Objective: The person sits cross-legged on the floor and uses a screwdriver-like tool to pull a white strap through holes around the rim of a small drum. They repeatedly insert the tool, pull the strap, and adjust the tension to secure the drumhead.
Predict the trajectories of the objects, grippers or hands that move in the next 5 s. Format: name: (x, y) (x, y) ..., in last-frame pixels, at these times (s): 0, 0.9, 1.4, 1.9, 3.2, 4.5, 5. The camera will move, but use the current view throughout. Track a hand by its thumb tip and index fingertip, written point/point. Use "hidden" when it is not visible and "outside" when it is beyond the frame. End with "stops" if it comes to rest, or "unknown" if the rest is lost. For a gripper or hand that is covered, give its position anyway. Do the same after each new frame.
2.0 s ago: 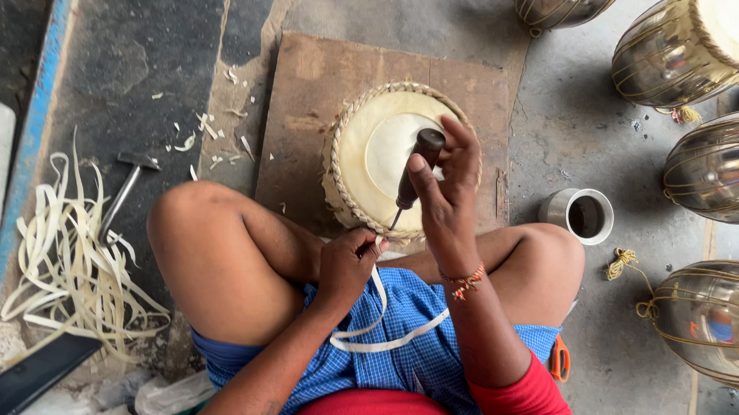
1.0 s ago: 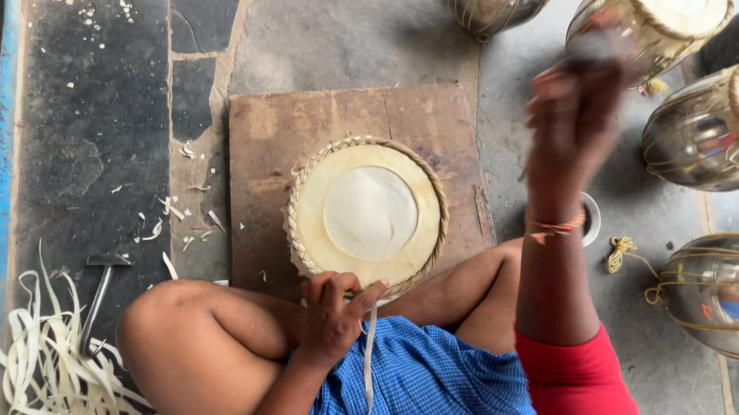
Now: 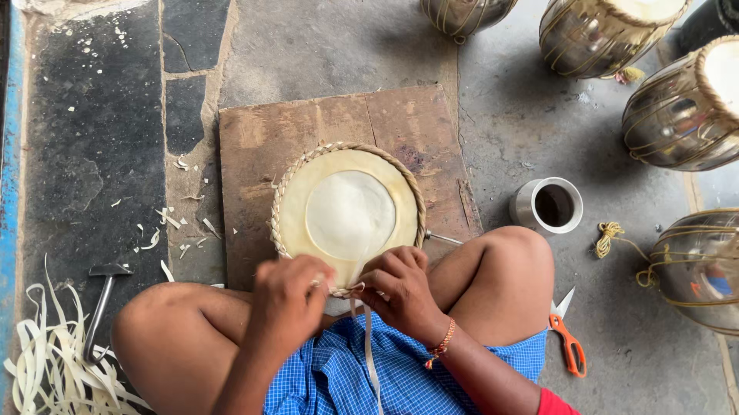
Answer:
small drum with cream head and braided rim: (349, 219) (352, 206) (351, 205) (355, 200) (349, 197) (353, 195) (346, 202)
white lacing strap: (368, 334) (373, 336) (374, 329) (372, 357) (463, 249) (421, 218) (398, 210)
left hand: (334, 279)/(334, 271) (369, 275)/(372, 167) (369, 276)/(370, 167) (347, 224)/(335, 187) (365, 294)/(370, 290) (367, 277)/(371, 286) (328, 290)/(326, 277)
right hand: (354, 292)/(360, 282) (368, 308)/(362, 298) (367, 307)/(363, 296) (367, 276)/(365, 270) (380, 243)/(382, 242) (391, 228)/(389, 227) (432, 216)/(430, 214)

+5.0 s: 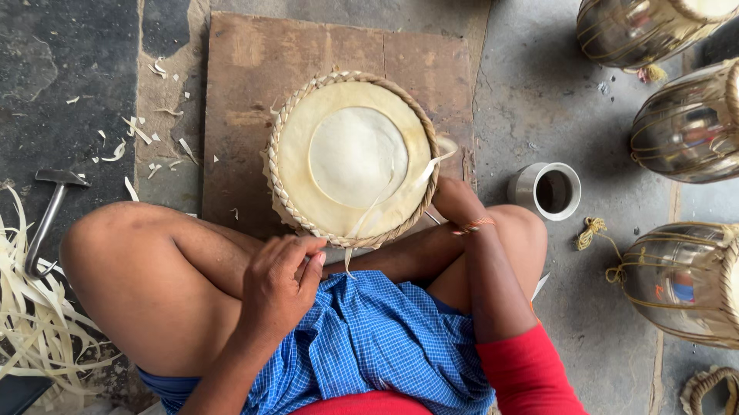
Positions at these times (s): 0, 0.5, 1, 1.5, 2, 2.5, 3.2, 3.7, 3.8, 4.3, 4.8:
small drum with cream head and braided rim: (352, 159) (357, 163) (352, 148) (350, 141) (351, 139) (351, 141) (354, 140) (354, 141) (357, 144) (362, 144) (356, 153)
awl with dark wooden handle: (432, 217) (470, 203) (552, 173) (450, 173) (436, 173) (412, 210) (439, 283) (425, 271) (423, 277) (399, 284) (398, 294)
left hand: (322, 252)/(321, 238) (376, 250)/(372, 231) (375, 238)/(380, 218) (374, 236)/(375, 212) (375, 229)/(374, 209) (381, 231)/(376, 207) (371, 231)/(373, 224) (380, 227)/(378, 218) (381, 232)/(376, 223) (374, 222)/(376, 203) (373, 233)/(377, 224)
right hand: (429, 186)/(426, 184) (414, 182)/(420, 179) (551, 185)/(591, 137) (462, 146)/(505, 120) (454, 140)/(490, 121) (396, 214)/(442, 195) (452, 322)/(439, 274) (425, 305)/(419, 260) (425, 307)/(424, 263) (410, 302)/(404, 271) (410, 239)/(391, 247)

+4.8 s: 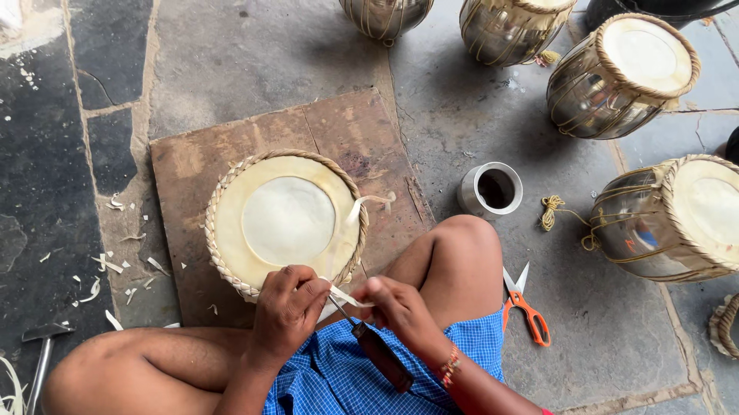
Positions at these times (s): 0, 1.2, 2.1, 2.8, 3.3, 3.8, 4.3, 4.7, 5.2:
small drum with cream head and braided rim: (288, 225) (281, 221) (282, 216) (287, 215) stops
awl with dark wooden handle: (369, 342) (351, 327) (351, 333) (356, 356) (350, 346) stops
white lacing strap: (344, 248) (343, 231) (344, 233) (350, 236) (345, 247) (352, 249) (359, 249) (350, 248) (341, 238)
left hand: (327, 293)/(325, 284) (305, 283)/(295, 287) (317, 284)/(310, 288) (314, 291)/(313, 287) (316, 298)/(312, 286) (315, 300)/(311, 286) (316, 292)/(312, 287) (321, 298)/(317, 277) (324, 295)/(315, 287)
right hand: (365, 286)/(353, 298) (343, 342)/(344, 285) (341, 339)/(327, 322) (358, 361)/(332, 356) (327, 298)/(321, 288) (355, 298)/(354, 292) (335, 316)/(342, 312) (347, 296)/(345, 313) (330, 294)/(337, 311)

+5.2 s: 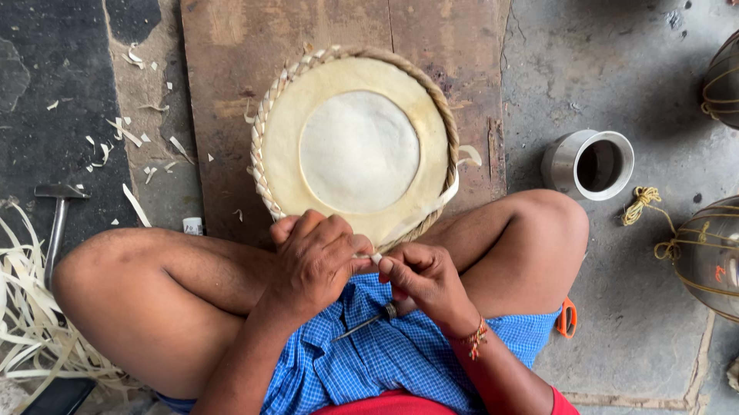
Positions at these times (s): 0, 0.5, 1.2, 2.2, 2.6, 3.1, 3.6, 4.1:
small drum with cream head and braided rim: (354, 148) (350, 154) (346, 153) (349, 147) (346, 144) (345, 141) (352, 168) (347, 168)
awl with dark wooden handle: (389, 310) (388, 316) (559, 260) (470, 254) (449, 259) (434, 296) (402, 304) (401, 324)
white lacing strap: (421, 213) (414, 206) (414, 206) (414, 206) (414, 206) (414, 206) (414, 206) (463, 193)
left hand: (375, 261)/(367, 251) (368, 263)/(361, 249) (372, 256)/(381, 250) (373, 248)/(373, 242) (371, 250)/(369, 243) (368, 242)/(370, 238) (374, 258)/(374, 249) (440, 196)/(441, 180)
right hand: (381, 260)/(381, 276) (409, 314)/(398, 295) (646, 277)/(682, 212) (500, 273)/(506, 239) (478, 287)/(443, 251) (432, 327)/(433, 288) (408, 304)/(388, 273) (407, 329)/(408, 292)

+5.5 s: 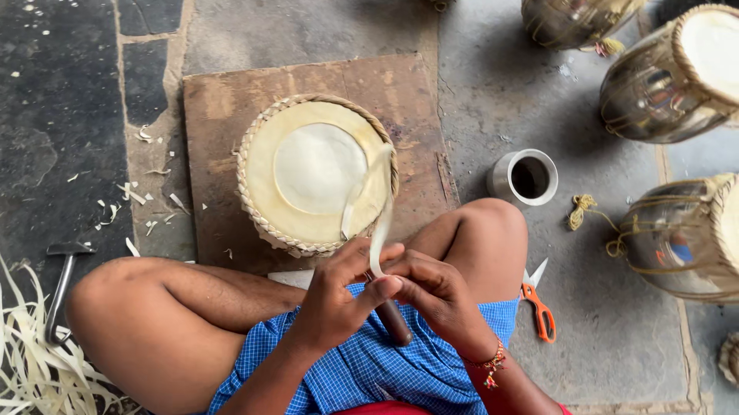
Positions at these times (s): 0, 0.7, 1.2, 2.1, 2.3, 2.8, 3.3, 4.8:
small drum with cream head and braided rim: (316, 175) (316, 175) (327, 174) (325, 171) (327, 169) (332, 167) (322, 168) (332, 170)
awl with dark wooden handle: (389, 315) (389, 315) (374, 296) (437, 324) (370, 320) (374, 311) stops
white lacing strap: (382, 219) (361, 173) (367, 178) (387, 182) (384, 179) (378, 215) (366, 206) (381, 274)
left hand: (388, 272)/(390, 249) (339, 232)/(329, 235) (342, 231)/(334, 234) (352, 238)/(346, 232) (349, 242)/(351, 234) (351, 242)/(351, 236) (342, 247)/(343, 239) (335, 258)/(344, 239)
right hand: (395, 281)/(383, 284) (406, 270)/(398, 262) (385, 288)/(363, 292) (445, 333)/(428, 318) (365, 328)/(350, 322) (407, 298)/(424, 296) (355, 263)/(363, 266) (394, 281)/(403, 280)

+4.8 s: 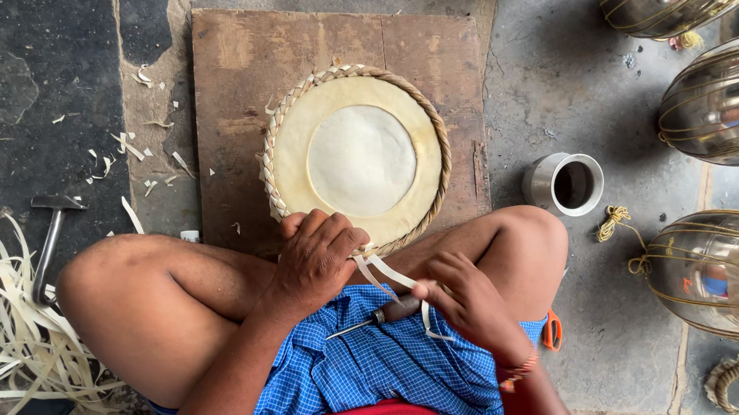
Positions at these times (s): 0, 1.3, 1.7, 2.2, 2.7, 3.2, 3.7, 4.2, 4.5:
small drum with cream head and braided rim: (356, 158) (368, 99) (373, 106) (357, 140) (357, 145) (322, 134) (339, 210) (340, 199) (333, 198)
awl with dark wooden handle: (385, 314) (385, 314) (385, 314) (385, 314) (385, 314) (368, 322) (400, 283) (408, 227) (395, 221)
white lacing strap: (404, 280) (402, 110) (418, 127) (397, 248) (481, 170) (382, 92) (376, 119) (337, 104) (337, 97)
left hand: (349, 254)/(363, 237) (387, 72)/(373, 75) (400, 103)/(384, 100) (364, 233)/(367, 225) (380, 238)/(370, 231) (357, 175)/(340, 166) (345, 165)/(323, 162) (314, 118)/(317, 133) (322, 127)/(322, 131)
right hand: (416, 288)/(424, 284) (494, 166)/(471, 159) (412, 183)/(418, 156) (385, 241)/(394, 242) (594, 179)/(534, 154) (380, 327)/(370, 305) (418, 295)/(389, 272) (417, 253)/(421, 210) (405, 247)/(407, 205)

